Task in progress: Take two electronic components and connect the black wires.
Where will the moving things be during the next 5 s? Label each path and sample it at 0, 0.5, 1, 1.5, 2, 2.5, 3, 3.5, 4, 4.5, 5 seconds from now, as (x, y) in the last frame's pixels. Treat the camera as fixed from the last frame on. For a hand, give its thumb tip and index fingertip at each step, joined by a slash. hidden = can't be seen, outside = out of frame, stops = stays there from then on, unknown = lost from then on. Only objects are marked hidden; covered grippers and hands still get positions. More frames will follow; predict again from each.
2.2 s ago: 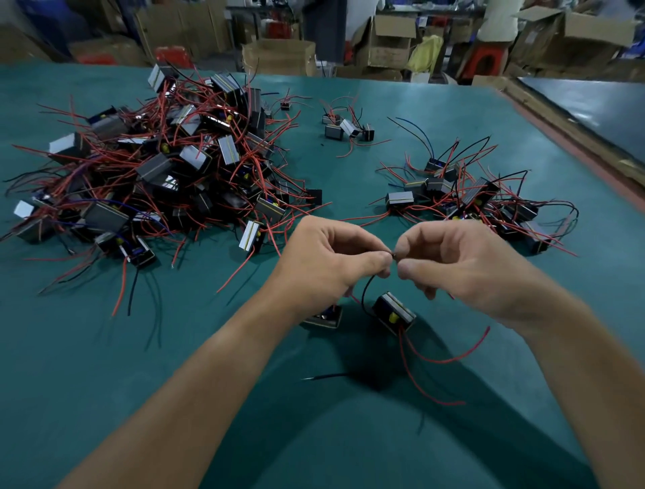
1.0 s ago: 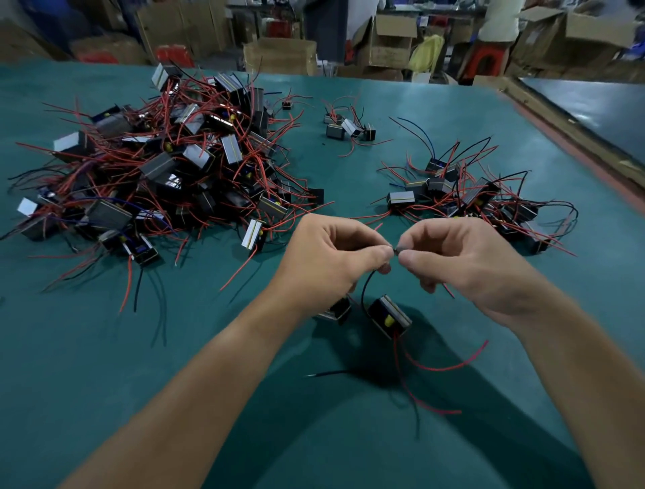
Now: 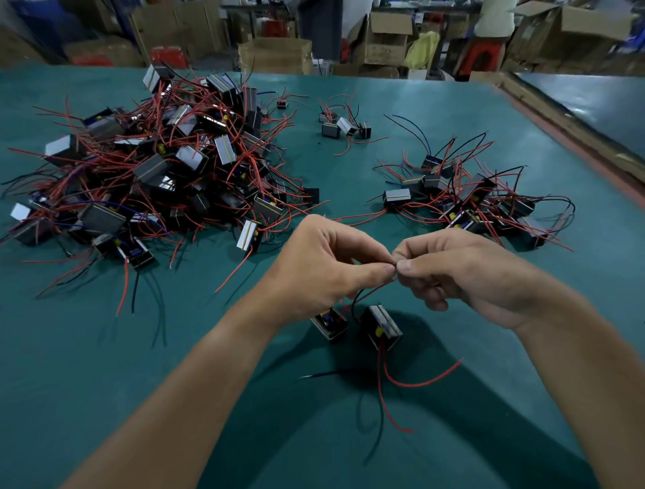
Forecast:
black and silver electronic module with red and black wires: (330, 323) (321, 318) (317, 319) (334, 317) (334, 323) (322, 320) (324, 319) (326, 320) (330, 319) (319, 324) (329, 308)
black and silver electronic module with red and black wires: (381, 327) (383, 325) (384, 331) (385, 326) (386, 327) (382, 325) (386, 323) (382, 329) (413, 366) (417, 305) (413, 304)
left hand: (392, 269)/(398, 266) (383, 256)/(387, 266) (383, 264)/(387, 274) (387, 257)/(390, 262) (391, 256)/(389, 266) (371, 239)/(374, 245) (366, 235)/(367, 239) (367, 235)/(369, 238) (360, 253)/(375, 268) (389, 281)/(373, 294) (383, 227)/(364, 240)
right hand: (393, 274)/(405, 280) (387, 274)/(398, 270) (385, 262)/(389, 264) (392, 257)/(400, 267) (401, 270)/(404, 268) (369, 280)/(362, 272) (367, 298)/(354, 283) (371, 289)/(365, 281) (364, 309)/(380, 328) (416, 229)/(409, 235) (419, 234)/(403, 229)

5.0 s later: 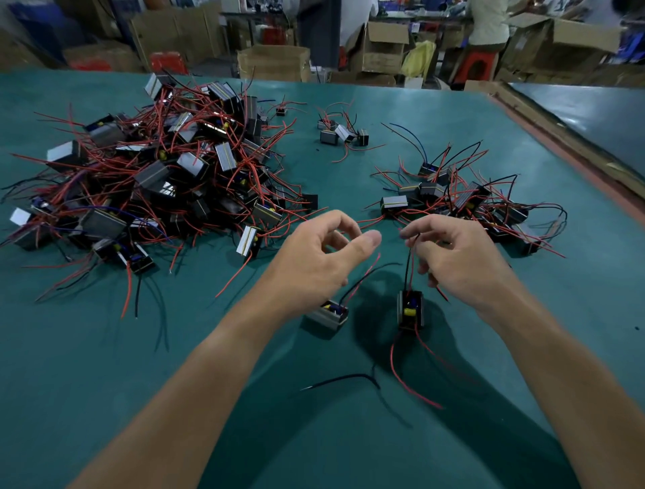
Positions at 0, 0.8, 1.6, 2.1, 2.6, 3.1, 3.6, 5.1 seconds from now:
black and silver electronic module with red and black wires: (329, 314) (334, 317) (348, 325) (354, 328) (350, 325) stops
black and silver electronic module with red and black wires: (410, 310) (399, 307) (389, 315) stops
left hand: (381, 234)/(363, 246) (338, 259)/(363, 236) (379, 271)/(381, 279) (386, 282)/(384, 287) (381, 277)/(380, 286) (381, 272)/(379, 281) (382, 277)/(380, 284) (381, 265)/(388, 261)
right hand: (416, 241)/(400, 235) (405, 243)/(399, 238) (389, 270)/(395, 274) (399, 289)/(409, 302) (393, 273)/(405, 285) (393, 270)/(395, 277) (393, 274)/(400, 286) (395, 253)/(402, 263)

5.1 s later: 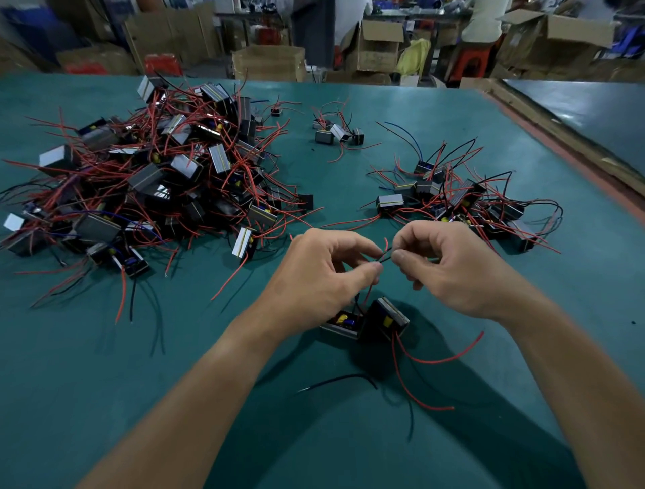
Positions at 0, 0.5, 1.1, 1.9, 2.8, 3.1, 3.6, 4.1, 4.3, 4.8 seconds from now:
left hand: (376, 264)/(383, 260) (369, 260)/(372, 261) (368, 260)/(369, 263) (359, 262)/(386, 242) (378, 255)/(391, 259) (376, 257)/(386, 265) (375, 258)/(372, 270) (376, 245)/(388, 242) (380, 248)/(391, 247) (376, 254)/(383, 265)
right hand: (389, 252)/(396, 262) (386, 254)/(385, 250) (384, 253)/(397, 259) (398, 240)/(408, 246) (392, 245)/(394, 235) (388, 248)/(393, 256) (387, 258)/(391, 263) (398, 247)/(405, 238) (398, 245)/(403, 238) (391, 246)/(396, 242)

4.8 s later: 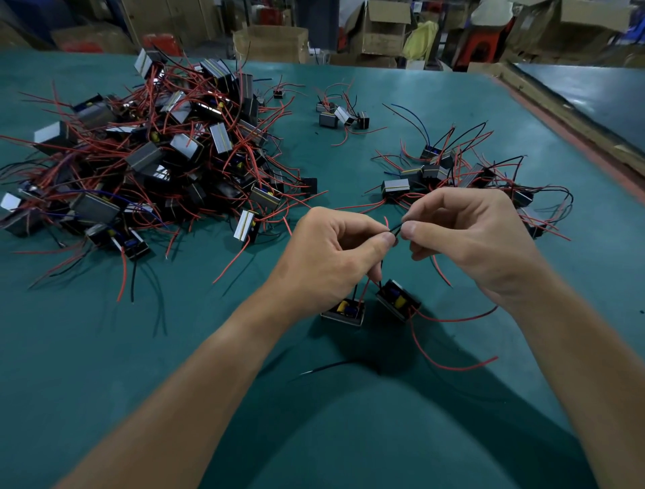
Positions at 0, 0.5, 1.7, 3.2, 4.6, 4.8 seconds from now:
black and silver electronic module with red and black wires: (344, 311) (346, 312) (346, 321) (345, 329) (339, 335) (341, 336)
left hand: (383, 237)/(389, 249) (383, 243)/(382, 261) (389, 240)/(395, 257) (397, 260)/(396, 268) (399, 269)/(394, 287) (398, 274)/(393, 288)
right hand: (398, 229)/(404, 225) (401, 227)/(401, 229) (405, 227)/(403, 233) (403, 251)/(405, 264) (402, 277)/(403, 279) (403, 268)/(405, 279)

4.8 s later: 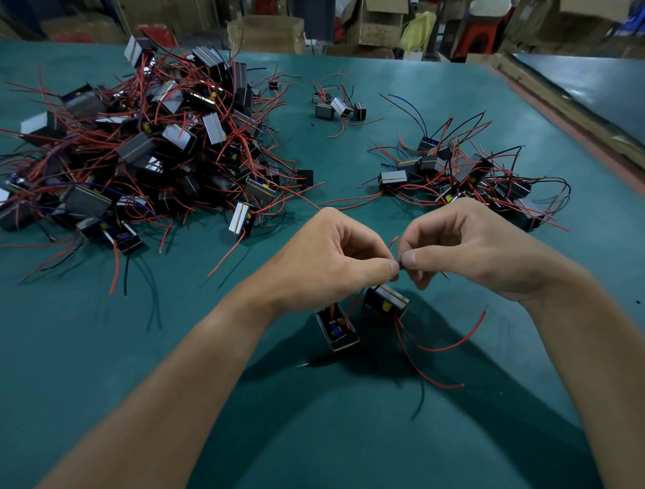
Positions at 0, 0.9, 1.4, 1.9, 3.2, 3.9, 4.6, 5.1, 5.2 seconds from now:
black and silver electronic module with red and black wires: (338, 329) (340, 324) (336, 329) (334, 331) (347, 311) (340, 327) (344, 332) stops
left hand: (395, 266)/(390, 280) (396, 246)/(396, 255) (395, 259)/(397, 265) (388, 272)/(391, 286) (379, 218)/(387, 231) (389, 234)/(389, 255) (398, 255)/(395, 265) (393, 242)/(393, 256) (395, 247)/(395, 258)
right hand: (400, 259)/(402, 271) (399, 253)/(409, 256) (392, 256)/(405, 259) (404, 270)/(404, 275) (400, 237)/(384, 225) (391, 237)/(387, 229) (407, 255)/(415, 264) (388, 236)/(391, 238) (388, 238)/(391, 244)

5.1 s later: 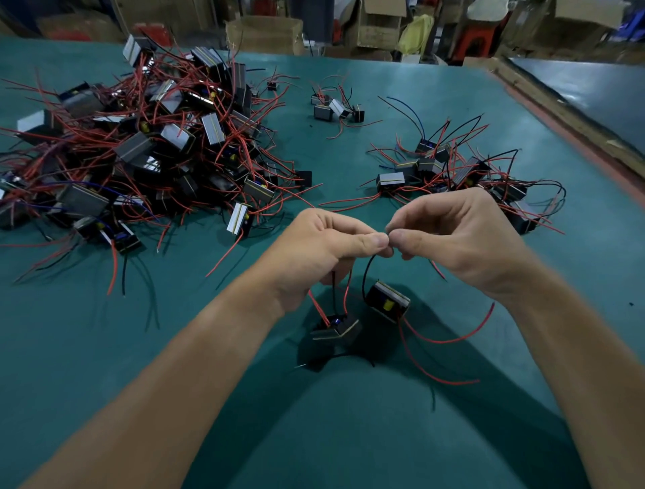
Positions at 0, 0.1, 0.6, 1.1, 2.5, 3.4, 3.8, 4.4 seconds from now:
black and silver electronic module with red and black wires: (336, 330) (338, 333) (338, 335) (339, 322) (346, 314) (337, 319) (357, 319) (357, 325)
black and silver electronic module with red and black wires: (387, 301) (387, 302) (386, 303) (389, 303) (417, 306) (404, 306) (405, 308) (404, 326)
left hand: (390, 243)/(390, 257) (392, 247)/(391, 258) (398, 257)/(400, 269) (378, 218)/(386, 233) (355, 231)/(330, 213) (364, 257)/(365, 218) (410, 263)/(376, 225) (357, 225)/(362, 212)
right hand: (384, 236)/(387, 238) (385, 239)/(388, 245) (387, 261)/(398, 274) (359, 281)/(362, 286) (396, 229)/(382, 224) (397, 229)/(387, 223) (390, 232)/(385, 217) (387, 239)/(385, 241)

